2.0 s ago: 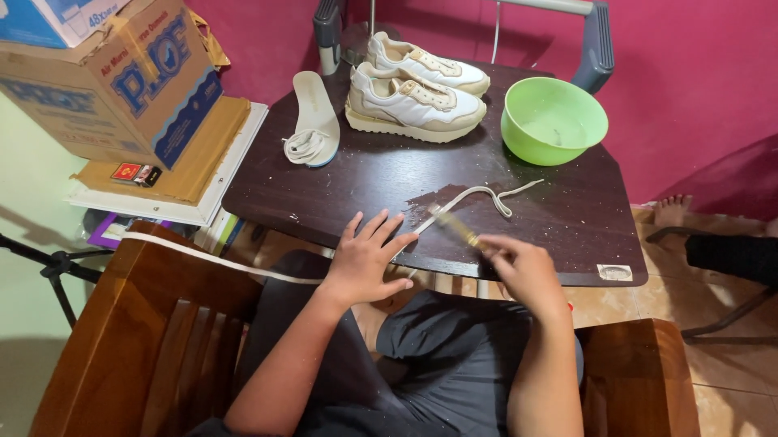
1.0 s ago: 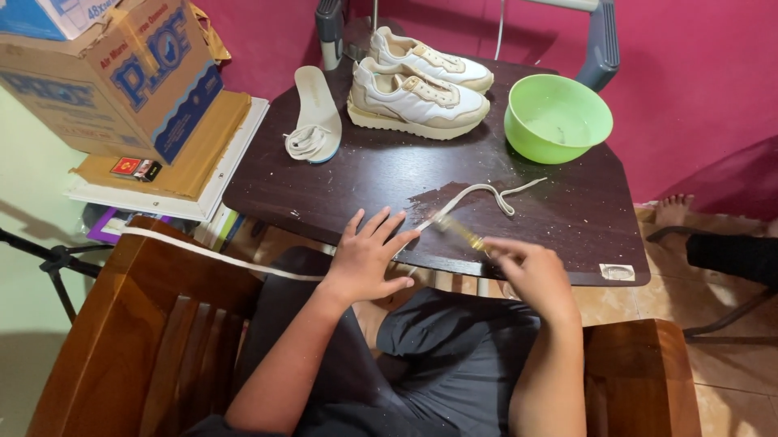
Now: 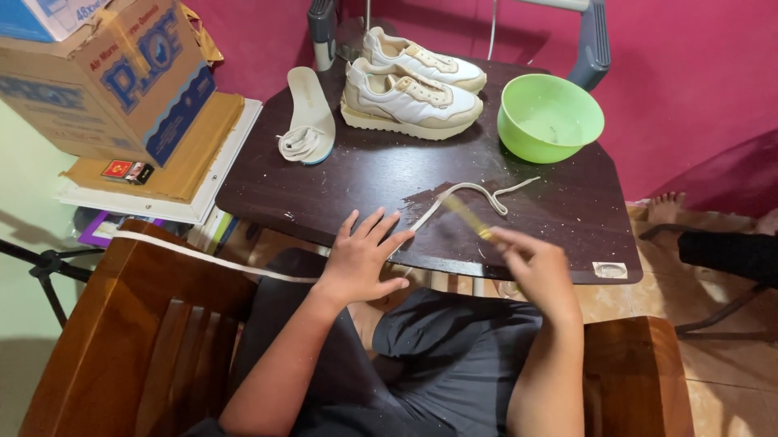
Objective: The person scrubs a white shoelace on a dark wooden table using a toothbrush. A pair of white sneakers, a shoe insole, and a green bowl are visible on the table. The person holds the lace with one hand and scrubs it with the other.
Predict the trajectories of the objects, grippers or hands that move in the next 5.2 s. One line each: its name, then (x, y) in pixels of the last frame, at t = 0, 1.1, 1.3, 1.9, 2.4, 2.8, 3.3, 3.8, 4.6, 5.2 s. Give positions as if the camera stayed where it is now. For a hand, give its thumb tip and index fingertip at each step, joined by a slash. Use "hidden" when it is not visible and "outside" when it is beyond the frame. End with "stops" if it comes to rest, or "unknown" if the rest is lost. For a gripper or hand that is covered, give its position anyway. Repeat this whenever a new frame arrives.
yellow toothbrush: (472, 220) (485, 213) (449, 237) (461, 186) (428, 192) (449, 184) (483, 206) (454, 245) (495, 220) (462, 235)
right hand: (503, 253)/(489, 238) (497, 246)/(487, 233) (483, 259)/(469, 243) (455, 216)/(456, 234) (431, 221)/(440, 232) (452, 211)/(456, 220) (501, 240)/(496, 239) (482, 265)/(473, 249) (517, 240)/(512, 231) (491, 252)/(480, 243)

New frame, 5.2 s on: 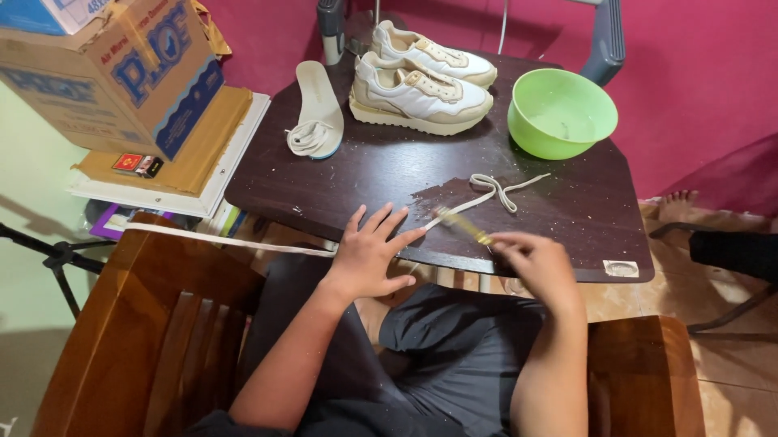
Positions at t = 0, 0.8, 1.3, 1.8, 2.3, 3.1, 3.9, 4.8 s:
yellow toothbrush: (470, 231) (478, 226) (482, 222) (473, 227) (493, 217) (474, 230) (453, 227) (487, 213)
right hand: (499, 249)/(489, 239) (508, 251)/(498, 241) (507, 243)/(501, 233) (504, 250)/(493, 234) (518, 240)/(511, 229) (503, 248)/(494, 240) (490, 249)/(476, 235) (518, 220)/(513, 213)

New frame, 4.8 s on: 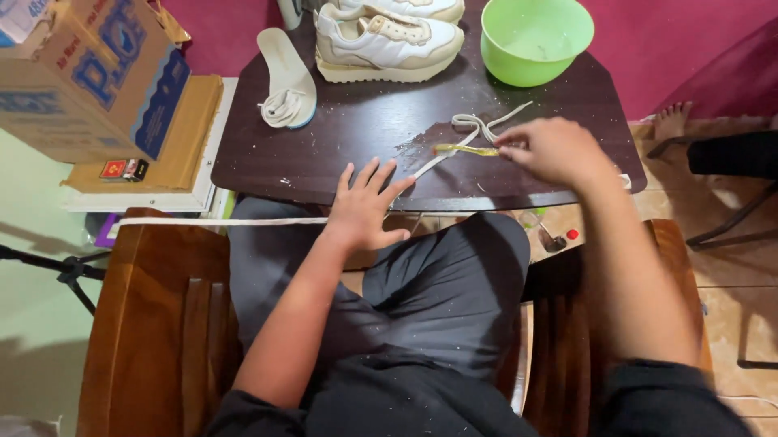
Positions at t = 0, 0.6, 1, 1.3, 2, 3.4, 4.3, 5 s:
yellow toothbrush: (472, 151) (464, 179) (464, 171) (468, 134) (425, 148) (452, 130) (444, 196) (439, 195)
left hand: (407, 239)/(412, 180) (427, 233)/(423, 173) (428, 235)/(419, 178) (426, 236)/(418, 183) (424, 237)/(418, 185) (401, 218)/(403, 191) (406, 223)/(404, 191) (405, 224)/(404, 189)
right hand: (503, 151)/(498, 146) (503, 191)/(478, 178) (512, 198)/(484, 177) (486, 163)/(489, 170) (448, 169)/(461, 168) (472, 152)/(485, 158) (481, 212)/(461, 200) (479, 214)/(453, 197)

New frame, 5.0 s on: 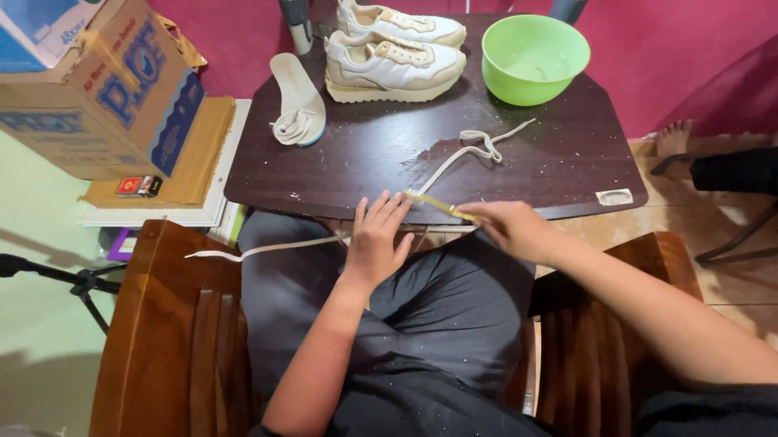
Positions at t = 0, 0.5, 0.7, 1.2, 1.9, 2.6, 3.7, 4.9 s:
yellow toothbrush: (444, 208) (475, 170) (464, 184) (449, 201) (469, 191) (493, 168) (452, 203) (460, 196)
right hand: (483, 226)/(457, 210) (510, 202)/(492, 180) (502, 211)/(481, 196) (488, 220)/(465, 205) (506, 221)/(481, 197) (519, 198)/(503, 178) (496, 224)/(468, 208) (493, 221)/(471, 201)

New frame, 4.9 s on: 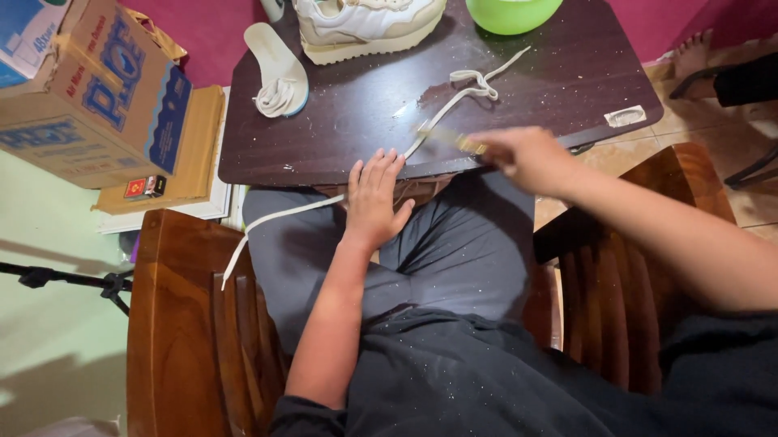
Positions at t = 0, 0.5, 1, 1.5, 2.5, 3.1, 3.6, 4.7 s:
yellow toothbrush: (457, 141) (477, 117) (447, 149) (482, 108) (445, 160) (466, 132) (456, 137) (424, 132)
right hand: (495, 163)/(470, 145) (517, 145)/(485, 122) (490, 165)/(473, 153) (515, 135)/(494, 115) (485, 176)/(463, 165) (495, 151)/(482, 137) (482, 150)/(480, 147) (459, 118)/(458, 122)

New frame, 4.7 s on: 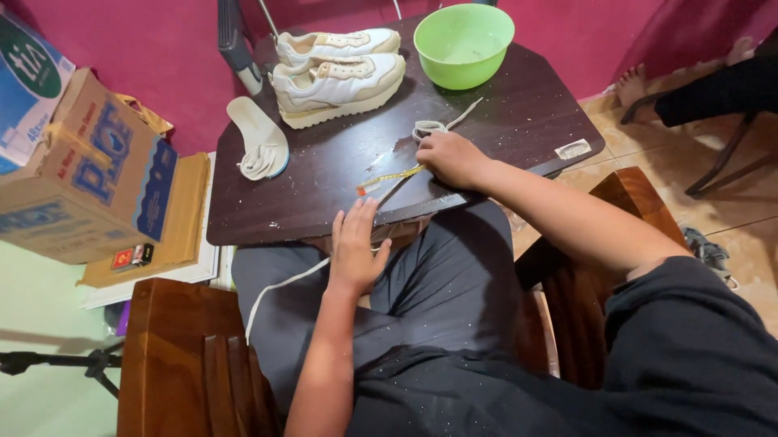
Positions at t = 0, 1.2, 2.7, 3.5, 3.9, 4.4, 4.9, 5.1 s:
yellow toothbrush: (395, 176) (423, 190) (417, 198) (439, 170) (418, 188) (443, 158) (426, 192) (422, 197)
right hand: (425, 161)/(424, 164) (464, 204)/(438, 193) (459, 211)/(432, 201) (479, 196)/(446, 177) (454, 197)/(437, 190) (468, 175)/(464, 166) (459, 200)/(452, 197) (455, 202)/(447, 199)

